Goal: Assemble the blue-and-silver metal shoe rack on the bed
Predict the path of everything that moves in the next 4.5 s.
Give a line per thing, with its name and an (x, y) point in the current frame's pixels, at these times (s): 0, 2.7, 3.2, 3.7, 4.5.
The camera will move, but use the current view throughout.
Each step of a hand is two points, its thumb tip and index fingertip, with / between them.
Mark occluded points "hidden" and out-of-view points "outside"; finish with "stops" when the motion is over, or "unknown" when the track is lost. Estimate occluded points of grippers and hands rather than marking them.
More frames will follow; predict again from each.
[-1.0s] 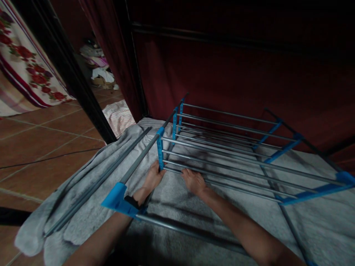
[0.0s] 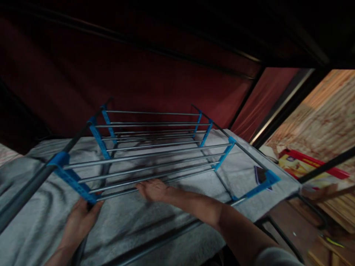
blue-and-silver metal shoe rack: (158, 163) (185, 191) stops

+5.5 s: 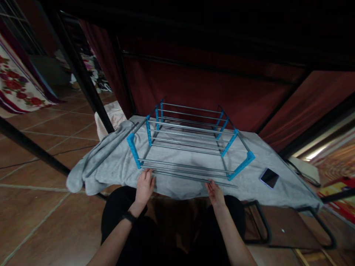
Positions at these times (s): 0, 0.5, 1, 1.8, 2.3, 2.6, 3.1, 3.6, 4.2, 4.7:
silver metal rod: (186, 178) (180, 179) (179, 178) (181, 179) (183, 179) (184, 178) (184, 179) (185, 180) (187, 181) (190, 182)
left hand: (154, 179)/(155, 173) (157, 178)/(158, 176) (157, 178)/(158, 176) (156, 178)/(155, 177) (159, 177)/(159, 175) (161, 176)/(159, 175) (161, 176)/(159, 175) (146, 176)/(140, 172) (154, 181)/(156, 175) (153, 180)/(159, 177)
right hand: (211, 181)/(214, 184) (208, 179)/(210, 181) (209, 180)/(211, 181) (208, 181)/(210, 182) (208, 182)/(210, 182) (207, 181)/(208, 181) (208, 182)/(209, 182) (211, 184)/(212, 183) (211, 183)/(212, 183) (222, 186)/(223, 184)

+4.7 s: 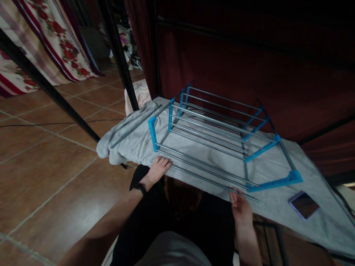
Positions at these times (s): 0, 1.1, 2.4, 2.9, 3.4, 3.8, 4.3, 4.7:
silver metal rod: (203, 179) (196, 172) (192, 171) (187, 172) (173, 155) (233, 169) (188, 167) (190, 169)
left hand: (166, 166)/(172, 164) (163, 163)/(168, 160) (160, 160)/(158, 157) (163, 161)/(159, 158) (196, 171)/(196, 160) (208, 172)/(214, 164) (193, 172)/(197, 170) (192, 173)/(195, 171)
right hand: (237, 194)/(240, 193) (240, 190)/(242, 192) (241, 188)/(242, 194) (235, 189)/(237, 192) (211, 187)/(212, 188) (207, 187)/(204, 187) (229, 189)/(229, 188) (232, 187)/(234, 190)

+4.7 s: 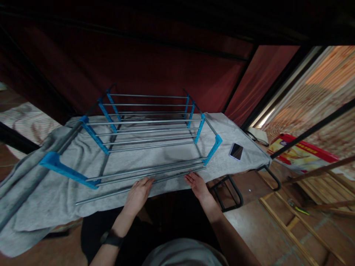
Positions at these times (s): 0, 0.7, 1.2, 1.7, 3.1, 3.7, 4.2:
silver metal rod: (147, 183) (157, 180) (157, 179) (159, 181) (155, 182) (156, 182) (153, 184)
left hand: (151, 185)/(155, 180) (137, 186)/(139, 183) (123, 192)/(123, 186) (111, 194)/(108, 190) (81, 201)/(78, 195) (93, 200)/(85, 197) (121, 197)/(122, 192)

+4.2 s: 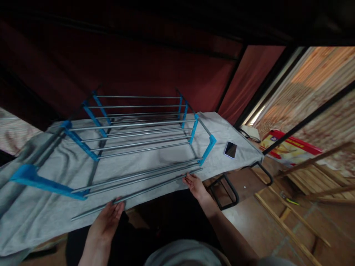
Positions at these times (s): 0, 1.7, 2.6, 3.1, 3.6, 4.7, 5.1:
silver metal rod: (147, 190) (149, 188) (151, 188) (152, 187) (153, 186) (152, 187) (151, 189)
right hand: (187, 175)/(190, 177) (198, 170)/(201, 172) (198, 173)/(201, 174) (199, 172)/(200, 173) (200, 174)/(200, 174) (199, 176)/(202, 176) (194, 178)/(196, 177)

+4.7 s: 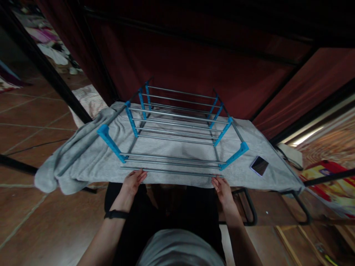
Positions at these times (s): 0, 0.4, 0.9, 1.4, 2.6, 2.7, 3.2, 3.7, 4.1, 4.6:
silver metal rod: (174, 171) (172, 172) (172, 173) (150, 164) (176, 168) (172, 169) (171, 174) (174, 174) (172, 172) (176, 173)
left hand: (143, 172)/(140, 172) (144, 174)/(143, 172) (154, 176)/(153, 173) (172, 171)/(170, 164) (173, 172)/(181, 165) (171, 173)/(180, 166) (169, 176)/(174, 171) (165, 175)/(167, 175) (163, 174)/(165, 175) (161, 175)/(167, 172)
right hand: (218, 178)/(221, 180) (213, 179)/(215, 179) (202, 176)/(204, 176) (191, 176)/(191, 177) (201, 174)/(199, 172) (204, 173)/(203, 171) (206, 175)/(206, 174) (207, 176)/(208, 175) (210, 174)/(210, 174) (214, 173)/(214, 173)

